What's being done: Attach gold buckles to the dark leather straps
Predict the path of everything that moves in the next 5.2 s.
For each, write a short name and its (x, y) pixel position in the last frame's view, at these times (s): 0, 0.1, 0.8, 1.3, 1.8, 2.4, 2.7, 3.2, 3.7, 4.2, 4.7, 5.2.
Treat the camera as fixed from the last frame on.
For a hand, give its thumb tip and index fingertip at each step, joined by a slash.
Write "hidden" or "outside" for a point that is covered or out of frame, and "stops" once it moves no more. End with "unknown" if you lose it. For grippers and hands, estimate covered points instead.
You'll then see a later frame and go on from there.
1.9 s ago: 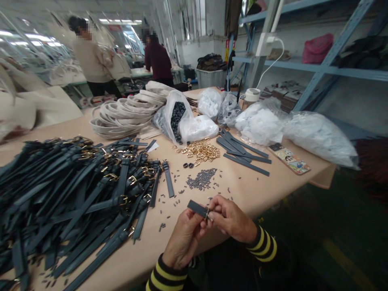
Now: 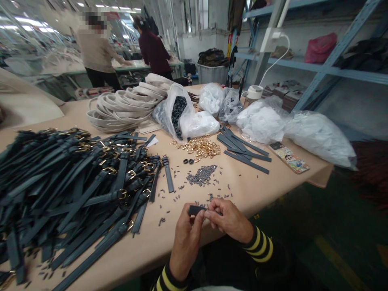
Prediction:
dark leather strap: (201, 211) (202, 211) (210, 227) (204, 217) (197, 196) (197, 189) (193, 189) (207, 200) (213, 198) (213, 197) (209, 197) (213, 219)
gold buckle: (205, 213) (205, 213) (204, 225) (194, 213) (186, 198) (183, 195) (179, 196) (188, 210) (192, 216) (193, 214) (194, 217) (191, 219)
black keeper loop: (191, 162) (191, 162) (191, 162) (191, 162) (191, 162) (188, 160) (192, 178) (202, 205) (203, 212) (203, 210) (202, 211) (207, 219)
left hand: (203, 211)/(204, 214) (204, 212)/(206, 213) (206, 227)/(204, 230) (194, 210)/(194, 216) (193, 196)/(193, 205) (191, 193)/(191, 200) (187, 192)/(187, 200) (198, 207)/(198, 213) (200, 214)/(199, 221) (201, 214)/(203, 220) (206, 216)/(207, 219) (205, 217)/(204, 224)
right hand: (205, 214)/(211, 218) (205, 214)/(212, 217) (206, 234)/(214, 231) (203, 222)/(205, 226) (199, 196)/(199, 197) (191, 161)/(189, 163) (196, 178)/(192, 177) (204, 205)/(202, 201) (206, 213)/(202, 209) (203, 212)/(205, 212) (204, 209)/(205, 215) (222, 222)/(227, 231)

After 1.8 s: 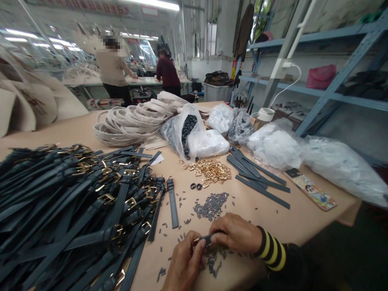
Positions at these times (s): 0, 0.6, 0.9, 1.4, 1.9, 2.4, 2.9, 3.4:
dark leather strap: (210, 238) (209, 226) (205, 228) (224, 247) (233, 247) (233, 246) (228, 246) (234, 280)
gold buckle: (196, 241) (192, 234) (187, 237) (199, 262) (205, 274) (207, 270) (209, 277) (204, 278)
black keeper loop: (199, 187) (197, 185) (204, 212) (217, 254) (220, 268) (221, 267) (220, 268) (225, 279)
left hand: (206, 238)/(205, 251) (201, 232)/(201, 241) (198, 232)/(196, 243) (214, 260)/(212, 268) (217, 271)/(215, 282) (219, 272)/(220, 281) (226, 278)/(225, 279) (223, 277)/(221, 287)
right hand: (212, 238)/(211, 238) (201, 186)/(197, 188) (209, 212)/(203, 211) (220, 255)/(218, 249) (225, 272)/(217, 262) (223, 273)/(223, 268) (224, 269)/(223, 274) (247, 289)/outside

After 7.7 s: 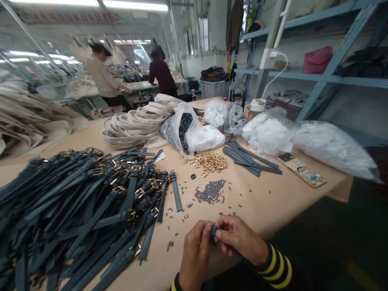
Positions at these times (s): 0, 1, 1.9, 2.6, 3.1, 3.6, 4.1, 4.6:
dark leather strap: (230, 245) (234, 212) (231, 228) (226, 216) (230, 194) (232, 192) (229, 202) (223, 220)
black keeper loop: (193, 176) (195, 176) (215, 218) (220, 213) hidden hidden hidden hidden
gold buckle: hidden hidden hidden hidden hidden hidden (209, 194) (212, 222)
left hand: (212, 227)/(218, 233) (198, 183)/(202, 183) (219, 221)/(213, 226) (219, 209)/(220, 220) (199, 168)/(200, 176) (184, 156)/(184, 156) (209, 195)/(208, 195) (213, 219)/(215, 222)
right hand: (214, 232)/(217, 233) (220, 202)/(221, 208) (224, 226)/(230, 235) (221, 215)/(222, 220) (228, 193)/(228, 198) (228, 191)/(228, 196) (222, 204)/(221, 207) (214, 225)/(217, 233)

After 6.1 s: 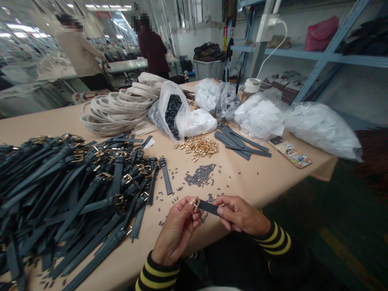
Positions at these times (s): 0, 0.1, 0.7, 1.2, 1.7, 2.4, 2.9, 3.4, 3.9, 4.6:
dark leather strap: (213, 209) (213, 210) (213, 214) (212, 208) (211, 211) (207, 210) (209, 208) (213, 225) (211, 216) (206, 181)
gold buckle: (196, 205) (196, 206) (208, 211) (207, 210) (205, 212) (208, 211) (206, 210) (205, 218) (197, 211) (184, 185)
left hand: (197, 201)/(196, 203) (198, 202)/(197, 205) (210, 206)/(212, 220) (204, 209)/(207, 211) (199, 207)/(202, 210) (208, 210)/(208, 215) (204, 212)/(206, 209) (212, 223)/(209, 221) (203, 210)/(196, 218) (190, 182)/(190, 191)
right hand: (216, 209)/(213, 212) (215, 211)/(212, 213) (209, 217)/(209, 218) (210, 209)/(211, 207) (210, 211)/(209, 214) (205, 215)/(212, 209) (209, 209)/(214, 212) (209, 223)/(212, 225) (209, 222)/(215, 230) (197, 152)/(198, 156)

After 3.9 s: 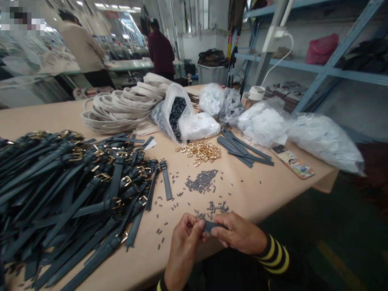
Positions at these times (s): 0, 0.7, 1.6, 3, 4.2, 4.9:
dark leather strap: (213, 227) (208, 189) (197, 189) (214, 212) (219, 217) (219, 214)
gold buckle: (199, 221) (185, 192) (182, 191) (192, 223) (192, 229) (199, 231)
black keeper loop: hidden (201, 158) (200, 187) (206, 219) (207, 225) (206, 230)
left hand: (205, 221)/(198, 228) (193, 189)/(192, 199) (190, 188)/(190, 197) (202, 221)/(202, 228) (202, 227)/(202, 239) (207, 236)/(212, 230)
right hand: (212, 234)/(217, 243) (201, 158)/(201, 162) (200, 186)/(202, 188) (208, 225)/(208, 218) (209, 235)/(210, 223) (208, 235)/(207, 231)

